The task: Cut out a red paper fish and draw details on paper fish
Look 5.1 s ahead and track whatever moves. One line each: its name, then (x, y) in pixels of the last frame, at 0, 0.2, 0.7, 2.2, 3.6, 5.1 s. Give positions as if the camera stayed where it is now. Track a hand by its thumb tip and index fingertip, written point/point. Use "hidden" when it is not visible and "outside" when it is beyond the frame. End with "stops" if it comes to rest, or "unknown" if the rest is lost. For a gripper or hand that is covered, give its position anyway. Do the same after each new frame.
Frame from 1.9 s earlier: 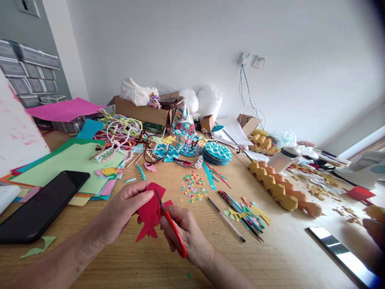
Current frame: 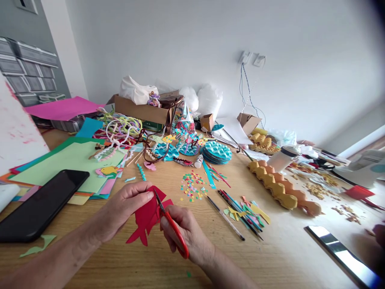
red-handled scissors: (171, 222) (171, 222) (170, 222) (168, 226) (163, 233) (157, 263)
red paper fish: (145, 214) (144, 213) (144, 216) (125, 223) (114, 230) (151, 206)
rectangular red paper piece: (166, 204) (166, 204) (166, 205) (160, 211) (159, 213) (161, 214)
left hand: (159, 194)/(155, 205) (160, 194)/(155, 205) (160, 196)/(153, 207) (151, 204)/(136, 211) (143, 216)/(129, 220) (159, 196)/(154, 195)
right hand: (157, 216)/(166, 233) (155, 218)/(166, 233) (153, 217)/(164, 231) (154, 231)/(163, 237) (149, 234)/(167, 243) (161, 221)/(160, 218)

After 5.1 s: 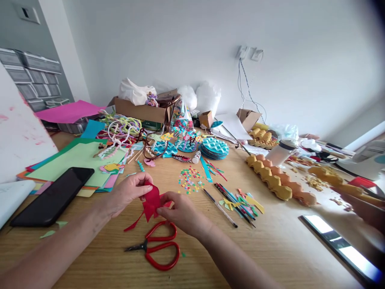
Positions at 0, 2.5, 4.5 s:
red paper fish: (149, 196) hidden (104, 168)
rectangular red paper piece: (159, 204) (225, 182) (247, 200)
right hand: (159, 210)/(158, 208) (227, 190)/(229, 188) unknown

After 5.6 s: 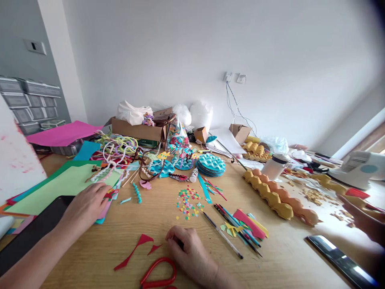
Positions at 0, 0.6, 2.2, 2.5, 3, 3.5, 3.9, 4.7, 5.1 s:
red-handled scissors: (156, 278) (156, 278) (170, 261) (211, 258) (216, 260) (216, 261) (214, 255) stops
red paper fish: (109, 193) (102, 196) (111, 193) (131, 203) (136, 220) (102, 197) stops
brown pipe-cleaner headband: (147, 167) (147, 167) (147, 167) (147, 167) (147, 167) (147, 167) (147, 167) (148, 163) (148, 158)
left hand: (107, 196)/(112, 191) (96, 196)/(102, 191) (114, 194)/(117, 191) (131, 207)/(138, 196) (139, 226)/(136, 228) (105, 197)/(104, 203) (109, 192)/(112, 192) (159, 174)/(157, 169) (155, 154)/(152, 150)
right hand: (171, 242)/(165, 246) (167, 252)/(162, 259) (172, 268)/(177, 263) (212, 256)/(212, 260) (224, 265)/(220, 262) (223, 264)/(220, 263) (211, 255)/(207, 253) (178, 252)/(180, 253) (178, 251)/(181, 253)

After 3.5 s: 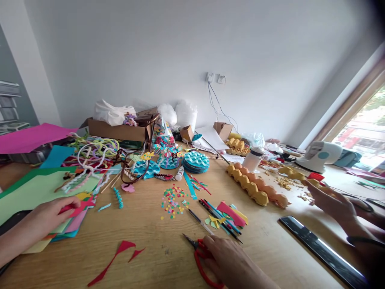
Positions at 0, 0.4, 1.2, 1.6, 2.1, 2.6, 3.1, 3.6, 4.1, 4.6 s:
pink paper fish on brown pipe cleaner: (128, 188) (128, 188) (128, 188) (128, 188) (128, 188) (128, 188) (128, 188) (130, 190) (144, 167) (148, 163)
brown pipe-cleaner headband: (129, 169) (129, 169) (131, 165) (130, 160) (126, 164) (128, 167) (125, 164) stops
left hand: (78, 207)/(78, 213) (84, 200)/(88, 200) (143, 175)/(141, 171) (137, 155)/(134, 151) (127, 159)/(125, 155) (130, 170)/(129, 165) (131, 170)/(130, 165) (129, 167)/(128, 162) (127, 166)/(127, 161) (141, 186)/(142, 181)
right hand: (207, 257)/(205, 256) (195, 250)/(191, 249) (162, 253)/(165, 253) (162, 252)/(165, 253) (161, 254)/(163, 255) (163, 254)/(164, 256) (155, 182)/(158, 182) (144, 179)/(140, 180) (141, 174)/(142, 174) (142, 173)/(144, 170)

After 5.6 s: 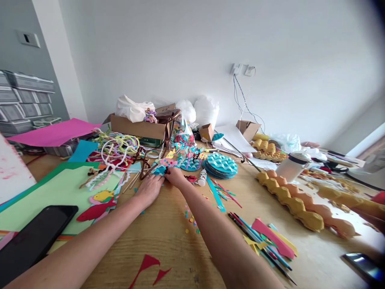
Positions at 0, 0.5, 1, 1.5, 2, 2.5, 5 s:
blue paper plate sea craft: (161, 170) (161, 171) (161, 170) (166, 171) (166, 171) (166, 171) (175, 208)
pink paper fish on brown pipe cleaner: (168, 163) (168, 163) (168, 164) (169, 164) (169, 164) (169, 164) (184, 201)
striped paper fish on brown pipe cleaner: (191, 179) (191, 179) (191, 179) (191, 179) (191, 179) (183, 181) (220, 232)
left hand: (164, 188)/(164, 181) (164, 188)/(164, 181) (165, 187)/(165, 180) (155, 178)/(155, 173) (144, 171)/(142, 168) (152, 186)/(151, 181) unknown

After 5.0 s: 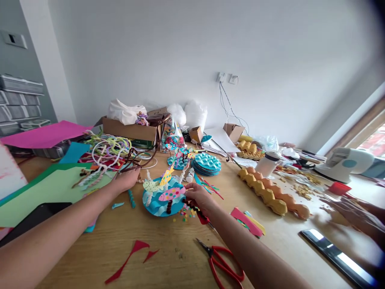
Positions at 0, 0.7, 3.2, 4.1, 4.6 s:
blue paper plate sea craft: (164, 201) (165, 210) (153, 215) stops
pink paper fish on brown pipe cleaner: (172, 193) (172, 209) (159, 208) stops
striped paper fish on brown pipe cleaner: (202, 217) (203, 229) (156, 179) (155, 174) (152, 173)
right hand: (183, 193)/(186, 189) (184, 201)/(187, 197) (151, 187)/(153, 184) (152, 188)/(155, 187) (151, 188)/(153, 184)

